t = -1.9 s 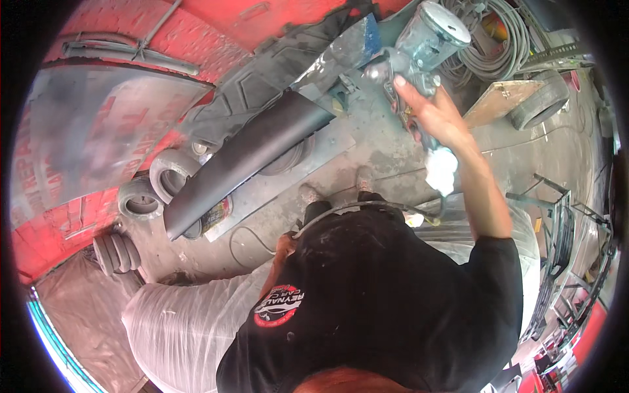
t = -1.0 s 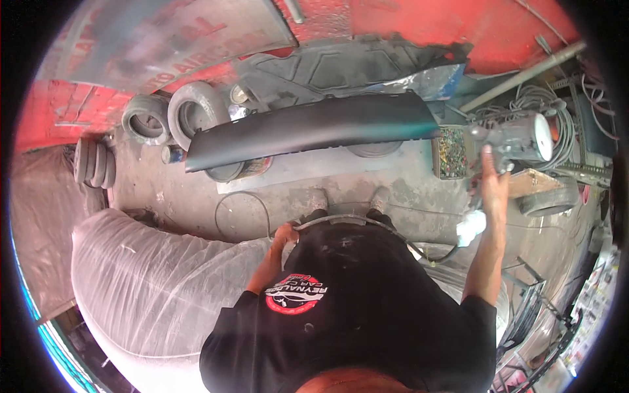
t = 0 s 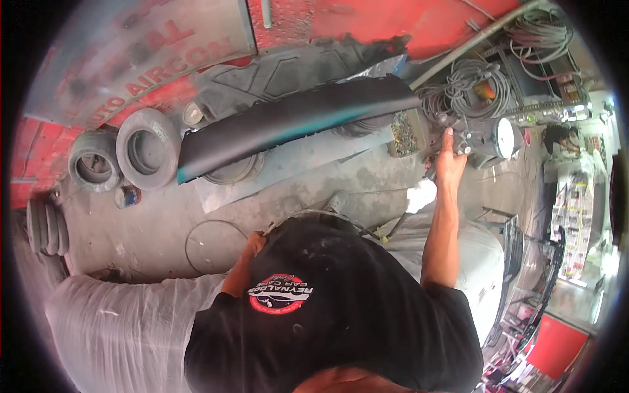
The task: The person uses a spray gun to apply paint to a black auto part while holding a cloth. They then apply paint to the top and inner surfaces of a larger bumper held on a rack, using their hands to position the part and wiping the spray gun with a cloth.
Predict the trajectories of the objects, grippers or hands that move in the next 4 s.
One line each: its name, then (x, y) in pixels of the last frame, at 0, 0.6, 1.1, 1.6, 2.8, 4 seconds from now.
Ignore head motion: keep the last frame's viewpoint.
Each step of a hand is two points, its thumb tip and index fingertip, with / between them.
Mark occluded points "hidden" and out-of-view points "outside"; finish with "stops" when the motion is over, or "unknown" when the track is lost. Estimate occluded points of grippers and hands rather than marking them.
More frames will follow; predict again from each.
metal spray gun with paint cup: (474, 140) (455, 145) (417, 152) (289, 131) (224, 129) (379, 135)
grey air hose: (300, 213) (298, 217) (286, 219) (279, 226) (288, 217) (304, 218)
white cloth: (421, 196) (419, 220) (395, 246) (343, 232) (309, 216) (385, 247)
left hand: (266, 236)/(266, 234) (260, 234)/(253, 231) (263, 233)/(263, 231) (270, 240)/(269, 238) (270, 239)/(268, 239) (258, 234)/(255, 233)
right hand: (445, 128)/(442, 135) (433, 148)/(425, 153) (389, 173)/(390, 176) (281, 173)/(289, 177) (224, 151)/(237, 161) (367, 165)/(359, 177)

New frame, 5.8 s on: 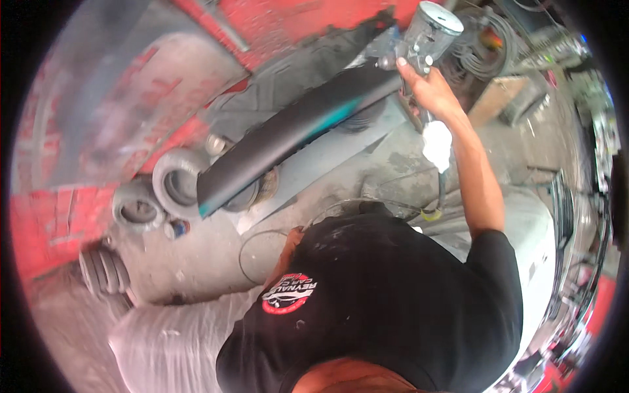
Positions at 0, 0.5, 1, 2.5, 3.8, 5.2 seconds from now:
metal spray gun with paint cup: (418, 47) (251, 106) (226, 170) (374, 90) (409, 160) (580, 210)
grey air hose: (329, 207) (331, 218) (309, 234) (325, 218) (330, 202) (559, 157)
white cloth: (436, 144) (332, 181) (314, 233) (382, 201) (427, 249) (567, 194)
left hand: (309, 231)/(307, 228) (308, 250)/(306, 250) (304, 249)/(301, 250) (303, 244)/(299, 244) (304, 218)/(298, 219) (552, 132)/(548, 131)
right hand: (398, 55)/(399, 71) (237, 139)/(258, 141) (222, 202)/(230, 193) (339, 121)/(353, 127) (400, 189)/(392, 197) (580, 198)/(572, 194)

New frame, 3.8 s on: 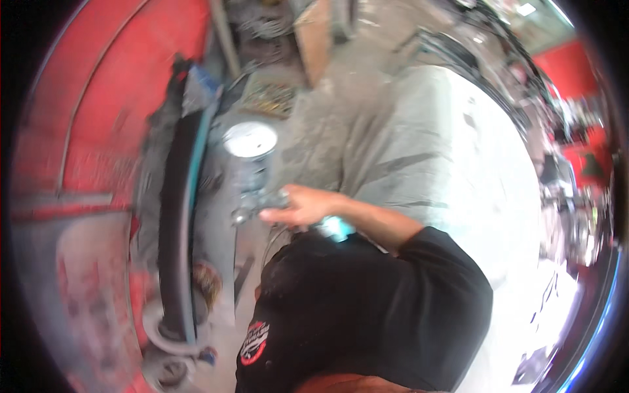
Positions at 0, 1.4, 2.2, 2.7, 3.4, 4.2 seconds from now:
metal spray gun with paint cup: (252, 182) (463, 44) (476, 33) (468, 12) (471, 19) (459, 7)
grey air hose: (270, 241) (408, 25) (438, 5) outside (466, 22) (457, 14)
white cloth: (336, 228) (438, 45) (452, 20) outside outside outside
left hand: (264, 271)/(262, 274) (383, 14)/(379, 17) outside outside (460, 8)/(461, 9) (456, 10)/(453, 13)
right hand: (261, 214)/(272, 218) (454, 35)/(444, 40) (468, 24)/(462, 26) (463, 4)/(456, 5) (469, 12)/(465, 13) (462, 7)/(458, 10)

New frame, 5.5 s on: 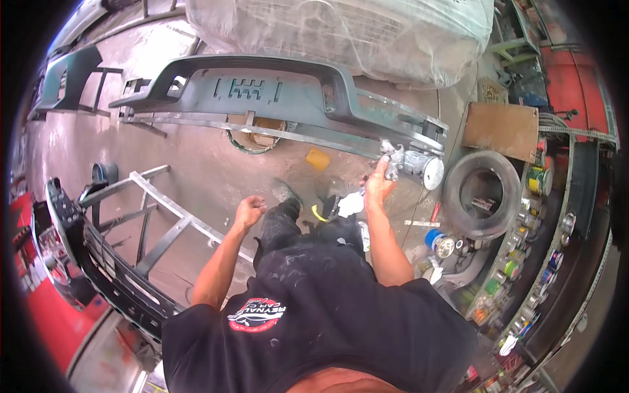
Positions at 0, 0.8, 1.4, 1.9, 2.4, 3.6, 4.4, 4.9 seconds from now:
metal spray gun with paint cup: (408, 163) (366, 171) (366, 170) (335, 139) (325, 112) (277, 89) (266, 81) (241, 79)
grey air hose: (329, 211) (310, 201) (297, 193) (348, 172) (342, 156) (275, 151) (264, 146) (291, 142)
white cloth: (351, 203) (310, 194) (310, 190) (302, 173) (305, 151) (273, 136) (253, 126) (238, 120)
left hand: (268, 205)/(265, 197) (317, 182)/(320, 187) (288, 176)/(282, 172) (220, 108)/(202, 119) (215, 109)/(198, 114) (219, 114)/(203, 117) unknown
right hand: (386, 154)/(379, 159) (353, 159)/(339, 166) (352, 156)/(339, 163) (314, 136)/(320, 138) (305, 116)/(311, 119) (260, 101)/(268, 108) (248, 90)/(256, 97) (226, 89)/(233, 89)

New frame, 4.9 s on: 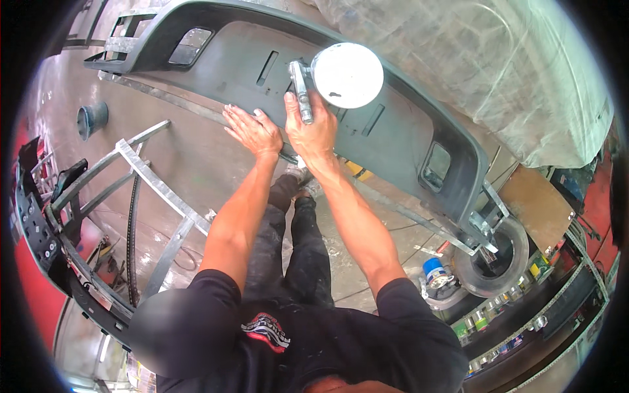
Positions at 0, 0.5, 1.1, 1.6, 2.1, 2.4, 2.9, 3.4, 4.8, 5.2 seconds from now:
metal spray gun with paint cup: (322, 81) (427, 174) (402, 220) (409, 234) (406, 216) (432, 238) (460, 256) (451, 233) (444, 246) (454, 232)
grey air hose: (372, 222) (410, 230) (428, 234) (367, 211) (400, 254) (415, 274) (416, 285) (408, 271) (417, 276) (414, 271)
white cloth: (302, 162) (365, 209) (359, 231) (356, 245) (355, 242) (381, 254) (419, 256) (404, 249) (400, 264) (408, 249)
right hand: (290, 93)/(300, 91) (401, 161)/(396, 167) (381, 207)/(386, 207) (392, 217)/(387, 220) (390, 207)/(377, 204) (427, 228)/(410, 225) (462, 246)/(447, 242) (450, 230)/(439, 222) (441, 242)/(430, 234) (451, 228)/(439, 222)

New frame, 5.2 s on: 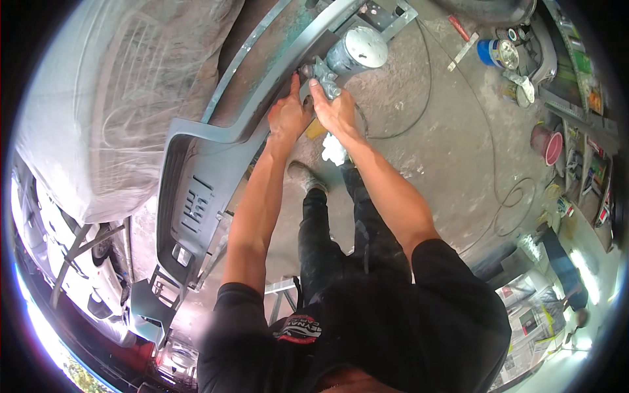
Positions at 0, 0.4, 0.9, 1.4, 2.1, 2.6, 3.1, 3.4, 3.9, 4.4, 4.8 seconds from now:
metal spray gun with paint cup: (337, 64) (348, 70) (351, 75) (353, 76) (345, 75) (316, 119) (329, 98) (326, 96) (310, 100) (291, 121) (299, 119)
grey air hose: (388, 137) (390, 133) (389, 128) (388, 127) (387, 127) (372, 137) (380, 137) (375, 137) (372, 139) (365, 141) (365, 143)
white cloth: (334, 149) (337, 155) (337, 159) (336, 159) (339, 159) (330, 197) (334, 176) (331, 175) (327, 178) (311, 192) (315, 193)
left hand: (310, 99)/(292, 77) (307, 92)/(292, 69) (314, 89)/(294, 66) (314, 93)/(291, 75) (305, 104)/(283, 90) (271, 147)/(259, 132) (286, 135)/(277, 114) (279, 150)/(270, 133) (237, 128)/(219, 115) (236, 114)/(220, 115) (237, 113)/(221, 107)
right hand: (313, 82)/(318, 88) (322, 86)/(323, 91) (325, 90)/(325, 96) (324, 89)/(325, 93) (320, 92)/(321, 98) (297, 142)/(304, 142) (308, 117)/(315, 119) (304, 117)/(310, 115) (292, 124)/(300, 124) (275, 143)/(282, 144) (283, 145)/(287, 145)

